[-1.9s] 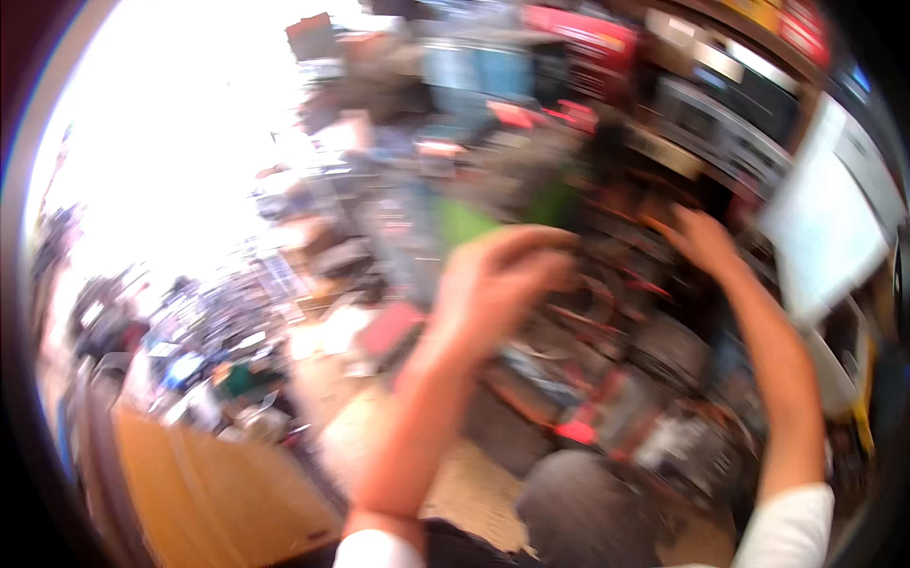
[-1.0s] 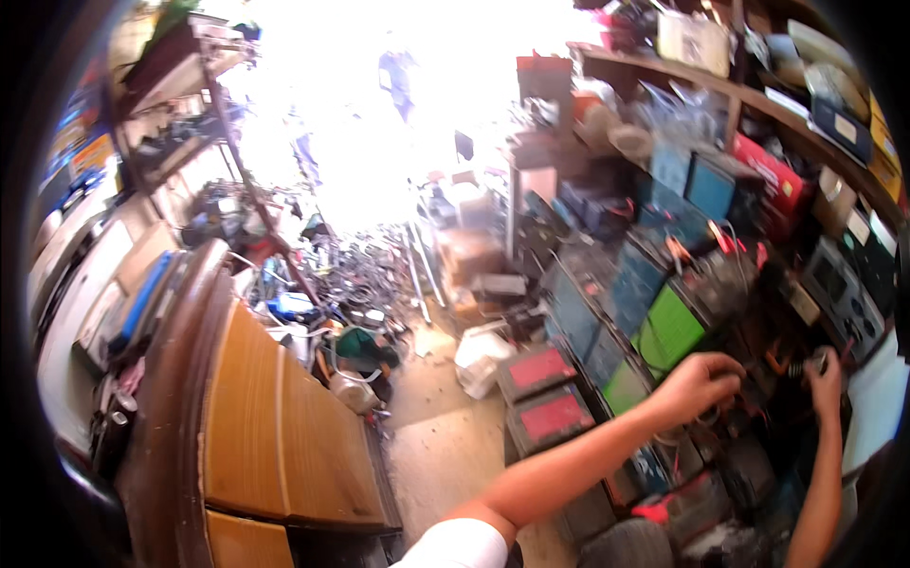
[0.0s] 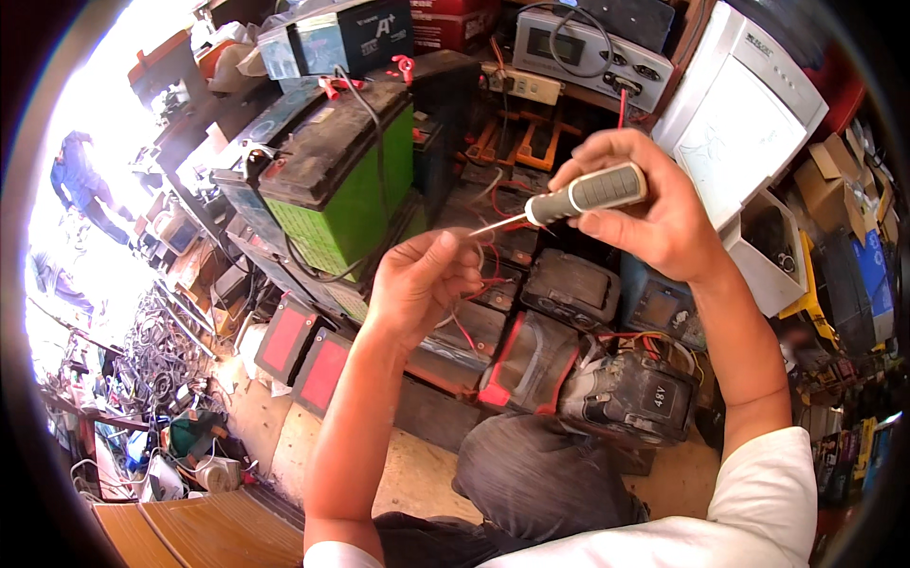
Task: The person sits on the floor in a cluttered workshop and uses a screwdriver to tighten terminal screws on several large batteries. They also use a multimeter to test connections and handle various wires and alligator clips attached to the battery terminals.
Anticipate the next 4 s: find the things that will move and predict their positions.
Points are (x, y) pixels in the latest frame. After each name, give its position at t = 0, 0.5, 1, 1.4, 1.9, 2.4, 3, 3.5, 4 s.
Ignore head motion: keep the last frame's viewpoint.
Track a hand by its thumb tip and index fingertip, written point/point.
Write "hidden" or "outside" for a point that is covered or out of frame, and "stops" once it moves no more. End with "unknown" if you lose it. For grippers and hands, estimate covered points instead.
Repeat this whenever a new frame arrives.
grey and white handled screwdriver: (566, 200) (566, 153) (611, 150) (601, 182) (581, 180) (567, 162) (575, 162) (577, 158) (553, 176)
short red jumper wire: (493, 258) (493, 258) (522, 224) (513, 235) (502, 248) (492, 259) (489, 246) (486, 235) (487, 235)
left hand: (445, 231)/(469, 236) (442, 189)/(478, 209) (511, 232)/(506, 220) (527, 250)/(532, 234) (515, 244)/(518, 235) (458, 227)/(459, 221) (495, 273)/(488, 264) (481, 242)/(481, 240) (467, 251)/(470, 243)
right hand: (585, 214)/(580, 166) (474, 204)/(469, 198) (562, 195)/(560, 195) (560, 222)/(559, 226) (543, 234)/(542, 236) (529, 216)/(528, 218) (536, 218)/(535, 219) (534, 210)/(532, 211) (525, 230)/(523, 228)

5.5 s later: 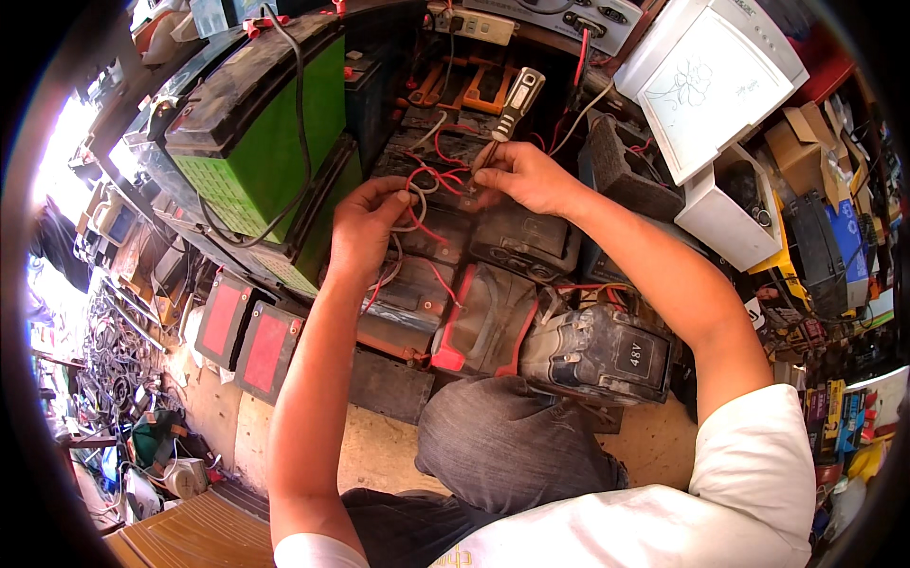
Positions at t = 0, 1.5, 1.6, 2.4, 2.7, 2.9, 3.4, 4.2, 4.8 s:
grey and white handled screwdriver: (512, 116) (468, 152) (469, 151) (494, 143) (503, 143) (504, 152) stops
short red jumper wire: (425, 179) (436, 196) (436, 195) hidden hidden hidden hidden hidden hidden
short grey jumper wire: (421, 207) (411, 186) (411, 186) hidden hidden hidden hidden hidden hidden
left hand: (406, 192)/(409, 182) (422, 233)/(427, 205) (422, 232)/(428, 204) (476, 193)/(461, 169) (500, 164)/(481, 135) (500, 173)/(483, 152) (502, 180)/(487, 158) (464, 209)/(465, 201) (475, 206)/(470, 196)
right hand: (477, 177)/(472, 176) (471, 201)/(469, 189) (471, 201)/(470, 189) (472, 194)/(467, 174) (489, 194)/(478, 169) (483, 196)/(470, 167) (508, 153)/(496, 141) (508, 157)/(507, 140) (510, 163)/(506, 140)

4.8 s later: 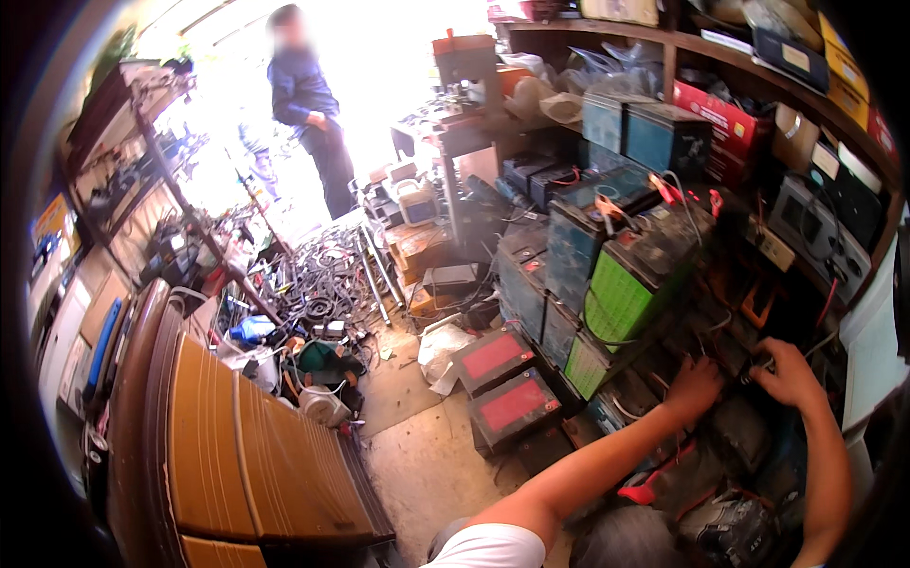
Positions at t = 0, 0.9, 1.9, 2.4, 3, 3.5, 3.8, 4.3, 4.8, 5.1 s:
grey and white handled screwdriver: (754, 368) (763, 363) (756, 356) (749, 338) (749, 340) (751, 351) (749, 351) (761, 358) (765, 355) (752, 362)
left hand: (711, 395)/(712, 386) (710, 416)/(716, 395) (693, 406)/(709, 383) (693, 406)/(705, 383) (692, 407)/(705, 384) (692, 407)/(709, 384) (693, 404)/(711, 384) (717, 400)/(715, 383) (720, 383)/(720, 368) (708, 391)/(705, 382)
right hand: (756, 376)/(760, 356) (764, 367)/(768, 349) (752, 364)/(755, 346) (736, 351)/(741, 327) (735, 353)/(745, 331) (746, 363)/(747, 331) (739, 350)/(745, 326) (765, 368)/(763, 332) (764, 364)/(764, 332) (753, 356)/(761, 351)

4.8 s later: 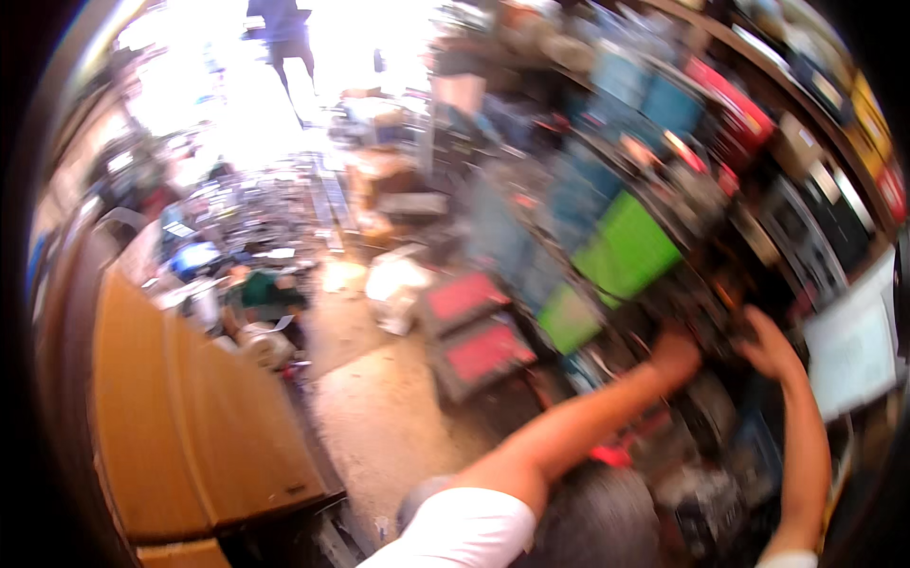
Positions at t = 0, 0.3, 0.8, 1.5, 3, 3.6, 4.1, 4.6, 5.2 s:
grey and white handled screwdriver: (739, 335) (727, 339) (724, 337) (727, 334) (740, 358) (770, 357) (755, 367) (753, 384) (750, 408)
left hand: (688, 353)/(689, 339) (677, 359)/(674, 350) (674, 350)/(674, 345) (688, 319)/(689, 308) (338, 384)/(332, 381) (343, 338)/(340, 335) (339, 329)/(338, 332) (428, 368)/(439, 363) (666, 375)/(673, 377)
right hand: (739, 343)/(741, 313) (729, 333)/(735, 330) (724, 337)/(727, 330) (724, 338)/(727, 321) (751, 357)/(759, 343) (775, 357)/(783, 343) (762, 373)/(770, 359) (759, 390)/(768, 377) (752, 422)/(763, 403)

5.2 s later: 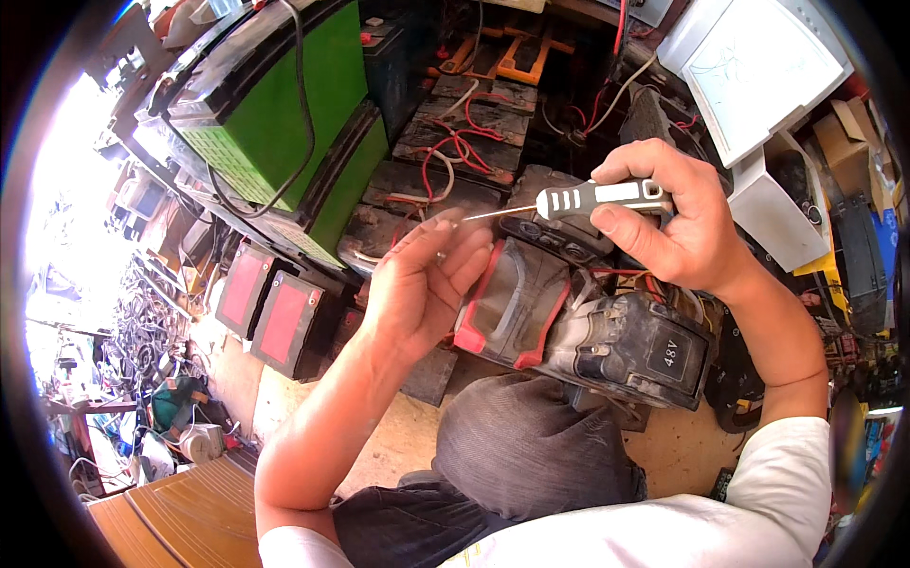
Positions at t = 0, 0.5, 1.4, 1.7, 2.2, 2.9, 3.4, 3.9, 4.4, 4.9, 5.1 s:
grey and white handled screwdriver: (583, 200) (559, 201) (528, 221) (534, 200) (543, 171) (598, 152) (585, 144) (593, 145) (572, 189) (552, 191) (544, 187)
short grey jumper wire: (448, 183) (448, 183) (448, 183) (448, 183) (448, 183) (446, 163) (447, 181) (448, 179) (444, 170) (439, 174) (432, 182)
grey jumper wire with ring terminal: (414, 243) (414, 243) (414, 243) (414, 243) (414, 243) (414, 243) (414, 243) (414, 243) (422, 214) (431, 184) (425, 191)
small metal terminal screw: (441, 257) (434, 260) hidden hidden (433, 209) (482, 167) (475, 160) (486, 161) (480, 222) (462, 227) (455, 226)
left hand: (440, 223)/(456, 217) (424, 215)/(446, 219) (413, 208)/(442, 213) (415, 208)/(441, 217) (413, 195)/(433, 212) (455, 221)/(464, 212) (402, 186)/(397, 179) (422, 182)/(402, 186) (475, 197)/(464, 216) (461, 198)/(448, 220) (426, 206)/(430, 225)
right hand: (601, 219)/(604, 179) (579, 216)/(585, 180) (560, 253)/(548, 227) (553, 228)/(553, 180) (567, 163)/(561, 147) (628, 142)/(621, 133) (613, 133)/(608, 125) (617, 138)/(613, 129) (589, 183)/(587, 168) (567, 178)/(565, 172) (562, 174)/(559, 169)

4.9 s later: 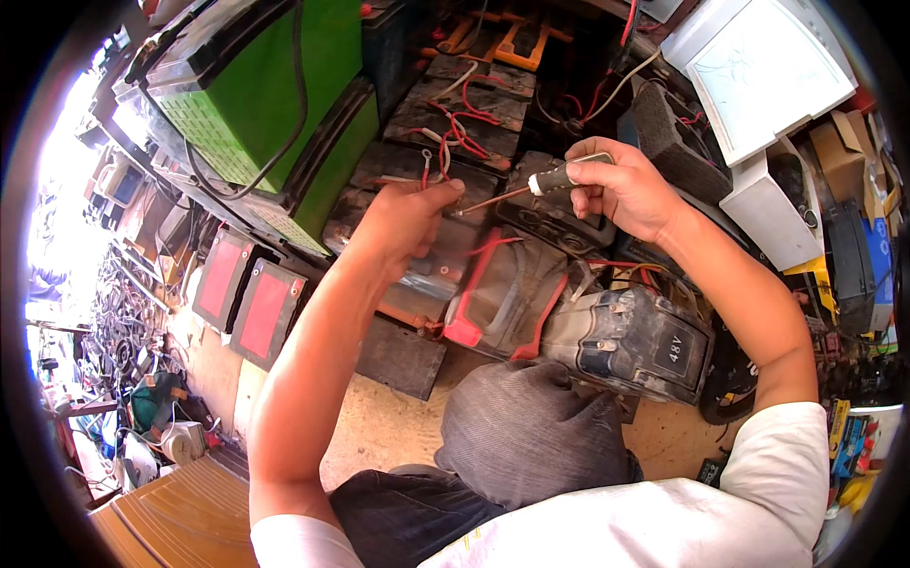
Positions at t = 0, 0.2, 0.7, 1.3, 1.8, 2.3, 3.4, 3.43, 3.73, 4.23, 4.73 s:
grey and white handled screwdriver: (555, 179) (546, 175) (546, 169) (545, 165) (508, 156) (494, 144) (486, 151) (487, 149) (489, 152) (492, 164) (493, 158)
grey jumper wire with ring terminal: (427, 168) (420, 174) (414, 205) hidden hidden hidden hidden hidden hidden hidden hidden
left hand: (458, 183)/(443, 206) (420, 190)/(423, 211) (417, 224)/(408, 240) (455, 200)/(446, 201) (450, 200)/(431, 198) (453, 207)/(418, 195) (484, 197)/(474, 188) (487, 198)/(476, 189) (490, 192)/(478, 191) (499, 192)/(487, 191) (493, 186)/(486, 185)
right hand: (572, 166)/(568, 160) (567, 162)/(562, 157) (564, 157)/(561, 148) (551, 177)/(552, 153) (520, 170)/(502, 141) (489, 156)/(488, 123) (489, 155)/(493, 136) (496, 150)/(503, 134) (484, 163)/(478, 135) (494, 160)/(498, 136) (511, 151)/(512, 129)

